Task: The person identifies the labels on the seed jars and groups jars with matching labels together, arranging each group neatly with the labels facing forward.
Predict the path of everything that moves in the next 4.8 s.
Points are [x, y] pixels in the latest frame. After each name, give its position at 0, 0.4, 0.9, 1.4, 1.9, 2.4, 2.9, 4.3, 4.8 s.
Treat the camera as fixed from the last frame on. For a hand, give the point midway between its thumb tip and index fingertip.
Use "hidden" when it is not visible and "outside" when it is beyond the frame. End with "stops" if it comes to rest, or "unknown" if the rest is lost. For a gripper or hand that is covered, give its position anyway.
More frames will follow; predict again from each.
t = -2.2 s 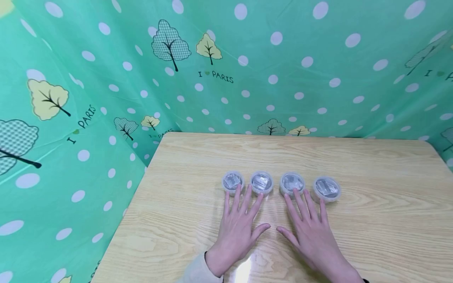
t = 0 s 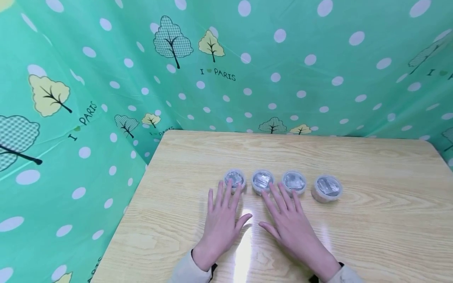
clear seed jar with orange label: [235, 180] [235, 180] [235, 180] [235, 180] [235, 180] [232, 180] [232, 179] [243, 179] [248, 181]
right hand: [259, 208] [251, 206] [243, 200] [234, 194] [232, 191] [232, 191] [229, 190] [246, 184] [251, 185]

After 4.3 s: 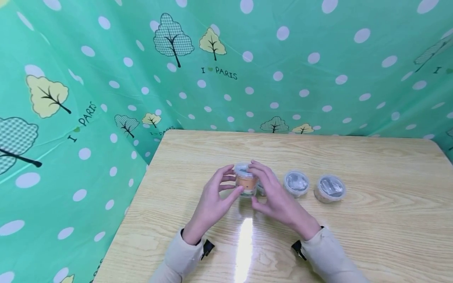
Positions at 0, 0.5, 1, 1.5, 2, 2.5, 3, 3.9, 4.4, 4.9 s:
clear seed jar with orange label: [246, 180] [250, 182] [249, 179] [255, 177] [258, 178] [264, 179] [268, 179] [268, 178] [271, 178] [273, 179]
left hand: [237, 178] [244, 182] [243, 179] [248, 177] [252, 178] [255, 181] [257, 181] [257, 180] [259, 180] [263, 181]
right hand: [249, 185] [254, 186] [258, 177] [258, 174] [260, 175] [267, 175] [272, 175] [277, 171] [273, 172] [274, 174]

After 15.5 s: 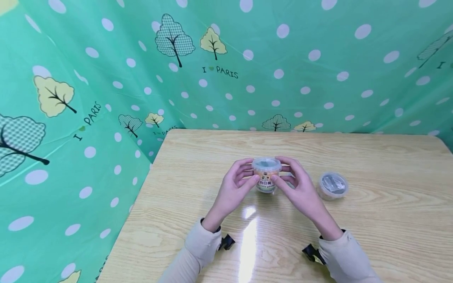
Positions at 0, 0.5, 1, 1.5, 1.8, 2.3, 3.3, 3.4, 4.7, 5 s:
clear seed jar with orange label: [266, 173] [265, 172] [266, 170] [263, 169] [259, 167] [258, 163] [250, 155] [249, 155] [244, 156] [244, 157]
left hand: [254, 170] [254, 169] [253, 167] [250, 165] [247, 163] [246, 161] [240, 155] [239, 155] stops
right hand: [272, 167] [274, 165] [275, 164] [270, 163] [266, 161] [263, 159] [255, 153] [253, 153] [248, 155] [248, 156]

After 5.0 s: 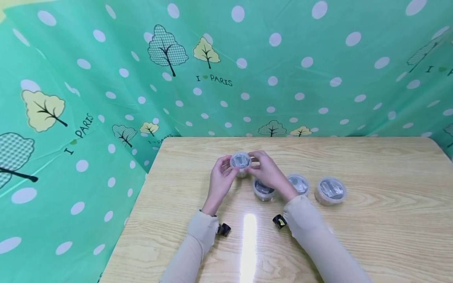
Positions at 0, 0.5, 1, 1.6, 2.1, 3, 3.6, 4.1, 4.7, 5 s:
left hand: [233, 162] [232, 164] [231, 164] [229, 161] [235, 164] [251, 177] [256, 179] stops
right hand: [245, 162] [244, 164] [245, 161] [250, 161] [257, 166] [265, 179] [263, 188] [262, 188] [264, 182] [267, 181]

